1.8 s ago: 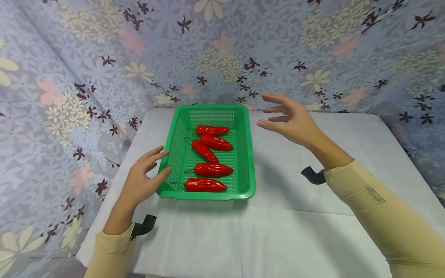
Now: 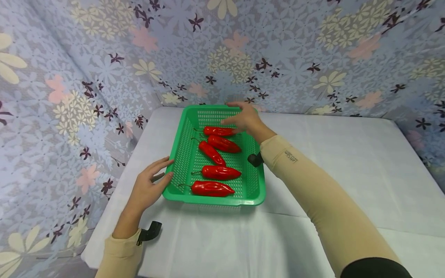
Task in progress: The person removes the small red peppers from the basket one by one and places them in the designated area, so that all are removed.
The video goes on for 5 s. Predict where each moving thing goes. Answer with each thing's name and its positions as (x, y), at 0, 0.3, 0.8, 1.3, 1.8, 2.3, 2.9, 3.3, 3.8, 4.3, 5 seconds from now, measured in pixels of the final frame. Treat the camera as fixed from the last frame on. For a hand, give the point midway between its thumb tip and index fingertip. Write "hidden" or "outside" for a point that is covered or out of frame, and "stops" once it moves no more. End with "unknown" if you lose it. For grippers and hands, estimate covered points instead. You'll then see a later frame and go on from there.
red pepper: (219, 132) (219, 132) (219, 132) (220, 132) (220, 132) (220, 131) (222, 113) (244, 103) (300, 115) (318, 145) (311, 146)
right hand: (229, 114) (229, 119) (230, 128) (228, 129) (227, 132) (229, 130) (232, 116) (251, 108) (306, 120) (322, 148) (316, 143)

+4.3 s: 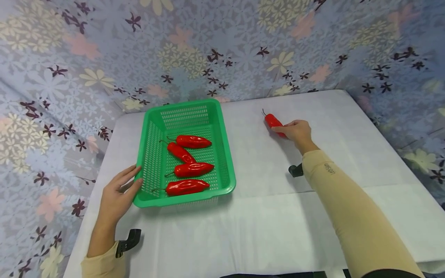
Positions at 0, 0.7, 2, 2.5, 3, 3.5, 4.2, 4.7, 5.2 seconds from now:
red pepper: (193, 142) (193, 142) (193, 142) (193, 142) (193, 142) (189, 142) (184, 143) (180, 120) (219, 100)
right hand: (284, 129) (277, 125) (203, 102) (179, 107) (190, 125) (192, 135) (189, 139) (186, 117) (227, 96)

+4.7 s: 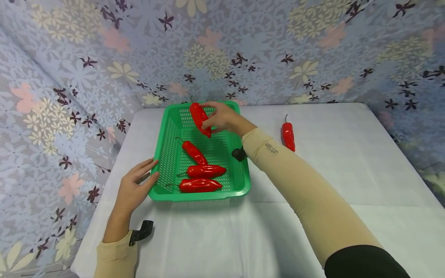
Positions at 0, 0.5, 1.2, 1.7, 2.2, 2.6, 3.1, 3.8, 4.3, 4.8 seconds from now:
red pepper: (200, 120) (242, 102) (313, 119) (303, 137) stops
right hand: (207, 117) (248, 99) (318, 116) (310, 135) (318, 108) (300, 101) (225, 103) (195, 134) (194, 143) (192, 147)

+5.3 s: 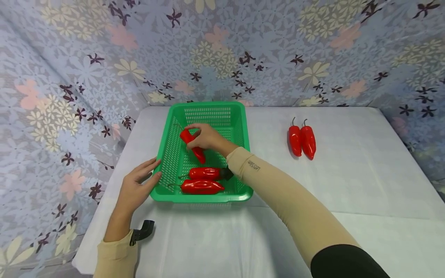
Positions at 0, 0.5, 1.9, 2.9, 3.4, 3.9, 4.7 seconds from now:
red pepper: (193, 145) (201, 128) (342, 130) (321, 143) stops
right hand: (192, 139) (201, 119) (344, 117) (338, 111) (330, 94) (281, 106) (212, 151)

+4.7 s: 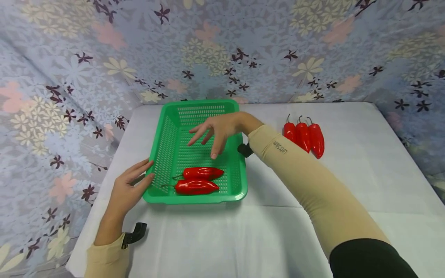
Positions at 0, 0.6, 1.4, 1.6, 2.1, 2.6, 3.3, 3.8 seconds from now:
red pepper: (203, 174) (203, 174) (200, 177) (201, 177) (201, 175) (193, 163) (209, 141) (251, 128)
right hand: (205, 151) (197, 171) (198, 176) (199, 176) (199, 173) (192, 162) (210, 135) (252, 120)

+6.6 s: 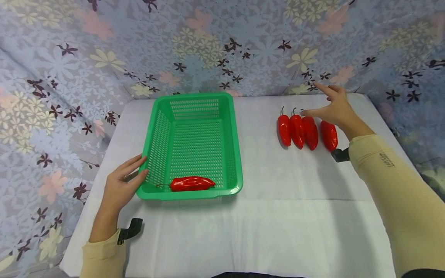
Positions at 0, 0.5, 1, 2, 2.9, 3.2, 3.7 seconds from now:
red pepper: (191, 184) (191, 184) (191, 184) (191, 184) (190, 184) (190, 183) (180, 163)
right hand: (314, 96) (286, 90) (246, 100) (190, 164) (187, 185) (187, 185) (176, 162)

